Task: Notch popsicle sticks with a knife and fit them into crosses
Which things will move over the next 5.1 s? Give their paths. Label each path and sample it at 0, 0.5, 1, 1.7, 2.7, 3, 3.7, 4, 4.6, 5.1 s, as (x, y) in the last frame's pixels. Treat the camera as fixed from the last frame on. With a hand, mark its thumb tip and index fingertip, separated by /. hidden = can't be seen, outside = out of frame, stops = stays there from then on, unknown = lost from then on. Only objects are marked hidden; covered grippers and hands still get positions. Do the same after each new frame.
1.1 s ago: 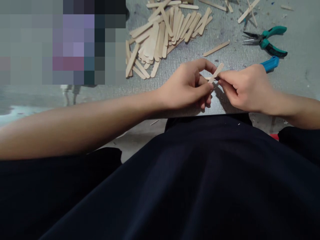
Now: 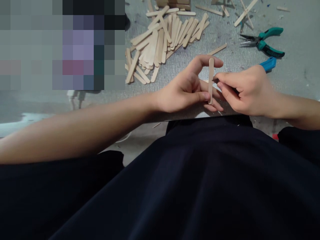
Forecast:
wooden popsicle stick: (210, 81) (210, 81) (210, 81) (208, 81) (207, 82) (207, 81) (209, 78) (203, 71) (199, 65) (198, 58)
pink utility knife: (228, 92) (226, 95) (226, 94) (226, 101) (225, 103) (225, 102) (230, 97) (232, 85) (237, 93) (236, 93)
left hand: (215, 98)/(221, 67) (216, 102)/(220, 51) (216, 103)/(220, 57) (217, 101)/(220, 60) (215, 100)/(219, 62) (215, 99)/(220, 62) (217, 95)/(219, 60) (212, 79)/(210, 55) (207, 78)/(202, 47) (208, 72)/(200, 36)
right hand: (221, 85)/(229, 96) (217, 86)/(218, 96) (218, 87)/(221, 99) (215, 88)/(218, 101) (214, 91)/(218, 104) (213, 89)/(217, 102) (216, 82)/(210, 87) (220, 72)/(217, 73) (214, 70)/(218, 78) (213, 80)/(213, 85)

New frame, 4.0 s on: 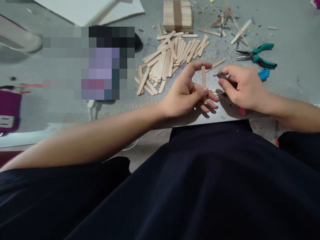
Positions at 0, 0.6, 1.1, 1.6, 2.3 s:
wooden popsicle stick: (204, 82) (200, 77) (200, 72) (195, 61) (204, 75)
wooden popsicle stick: (215, 65) (215, 65) (215, 65) (215, 70) (211, 82)
pink utility knife: (230, 93) (235, 100) stops
left hand: (212, 89)/(210, 68) (207, 88)/(203, 62) (208, 84)/(200, 54) (201, 77)/(196, 59) (208, 90)/(212, 79)
right hand: (218, 83)/(217, 84) (214, 81)/(218, 87) (213, 89)/(213, 94) (213, 75)/(222, 76) (213, 85)/(220, 86)

